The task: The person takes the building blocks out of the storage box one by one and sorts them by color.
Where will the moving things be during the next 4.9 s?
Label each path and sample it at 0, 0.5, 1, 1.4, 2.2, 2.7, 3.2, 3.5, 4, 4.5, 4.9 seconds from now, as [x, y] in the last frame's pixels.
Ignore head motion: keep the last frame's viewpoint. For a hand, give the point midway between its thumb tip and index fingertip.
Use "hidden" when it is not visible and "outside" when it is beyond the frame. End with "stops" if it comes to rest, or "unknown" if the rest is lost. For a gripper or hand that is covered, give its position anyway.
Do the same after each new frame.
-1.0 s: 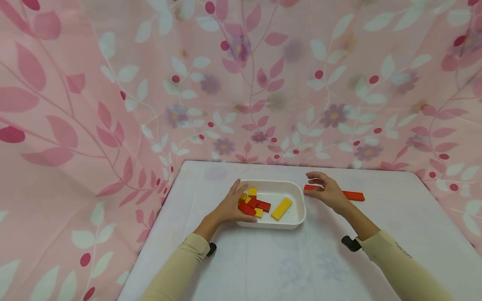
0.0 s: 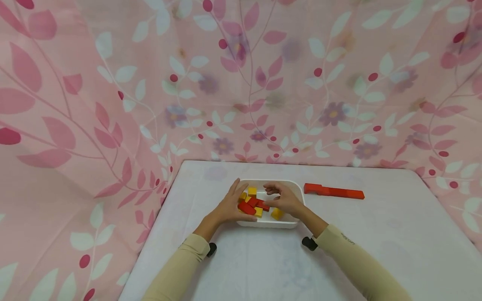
red rectangular block: [262, 205] [262, 205] [263, 204] [263, 203] [265, 197] [265, 196] [265, 194] [269, 191] [291, 185] [313, 189] [316, 194]
right hand: [262, 195] [259, 202] [261, 206] [260, 208] [263, 200] [263, 199] [264, 197] [268, 193] [291, 188] [314, 191] [316, 196]

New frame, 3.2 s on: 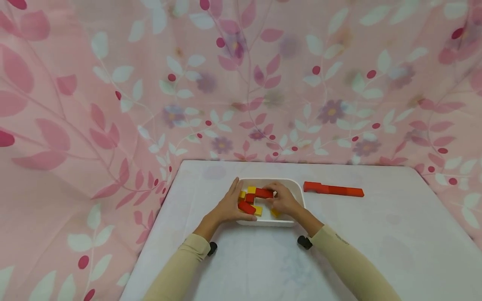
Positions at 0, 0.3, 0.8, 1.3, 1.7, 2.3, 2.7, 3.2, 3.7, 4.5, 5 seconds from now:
red rectangular block: [264, 193] [268, 190] [290, 184] [313, 187] [315, 193] [314, 199] stops
right hand: [263, 196] [267, 192] [290, 186] [313, 189] [315, 195] [313, 201] [313, 203] [313, 203] [314, 202] [308, 192] [292, 196]

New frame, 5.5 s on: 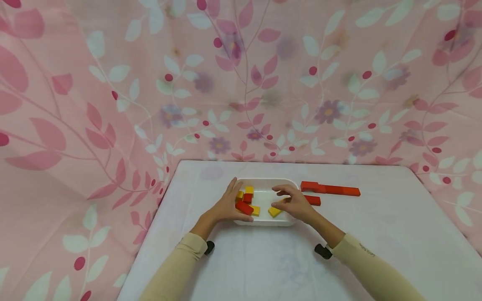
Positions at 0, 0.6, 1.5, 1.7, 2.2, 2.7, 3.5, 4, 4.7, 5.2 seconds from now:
red rectangular block: [244, 207] [244, 207] [244, 207] [244, 209] [244, 210] [244, 209] [244, 202] [251, 198] [277, 196] [300, 190]
right hand: [270, 198] [249, 199] [244, 211] [245, 212] [243, 213] [243, 213] [244, 201] [254, 196] [277, 194] [302, 192]

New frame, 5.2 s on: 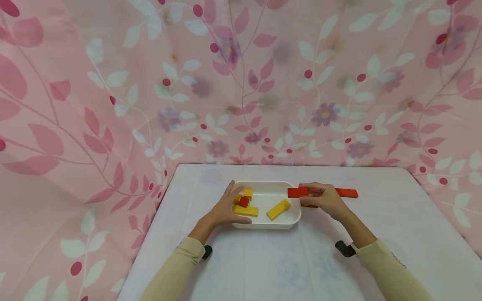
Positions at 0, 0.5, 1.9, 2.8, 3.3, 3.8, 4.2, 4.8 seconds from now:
red rectangular block: [297, 192] [320, 193] [327, 205] stops
right hand: [299, 194] [323, 195] [329, 208] [328, 206] [323, 197] [291, 194] [270, 199] [247, 197]

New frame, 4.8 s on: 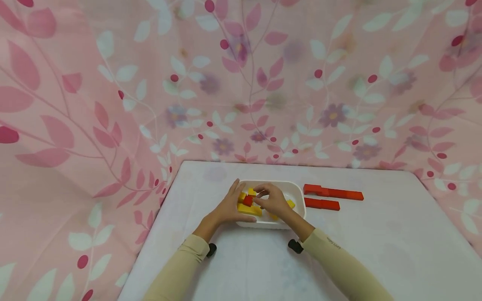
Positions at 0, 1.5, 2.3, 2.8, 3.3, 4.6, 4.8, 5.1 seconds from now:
small red cube: [249, 201] [247, 202] [247, 203] [248, 203] [249, 202] [276, 197] [282, 198] [295, 197]
right hand: [252, 196] [245, 204] [245, 205] [245, 205] [246, 203] [273, 199] [279, 199] [292, 200]

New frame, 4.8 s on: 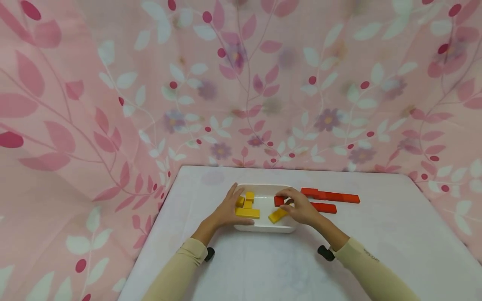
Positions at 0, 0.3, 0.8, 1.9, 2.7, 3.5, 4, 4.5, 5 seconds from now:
small red cube: [279, 201] [292, 200] [319, 203] [342, 208] stops
right hand: [276, 202] [289, 203] [316, 205] [341, 210] [341, 210] [335, 202] [323, 202] [306, 202] [289, 202]

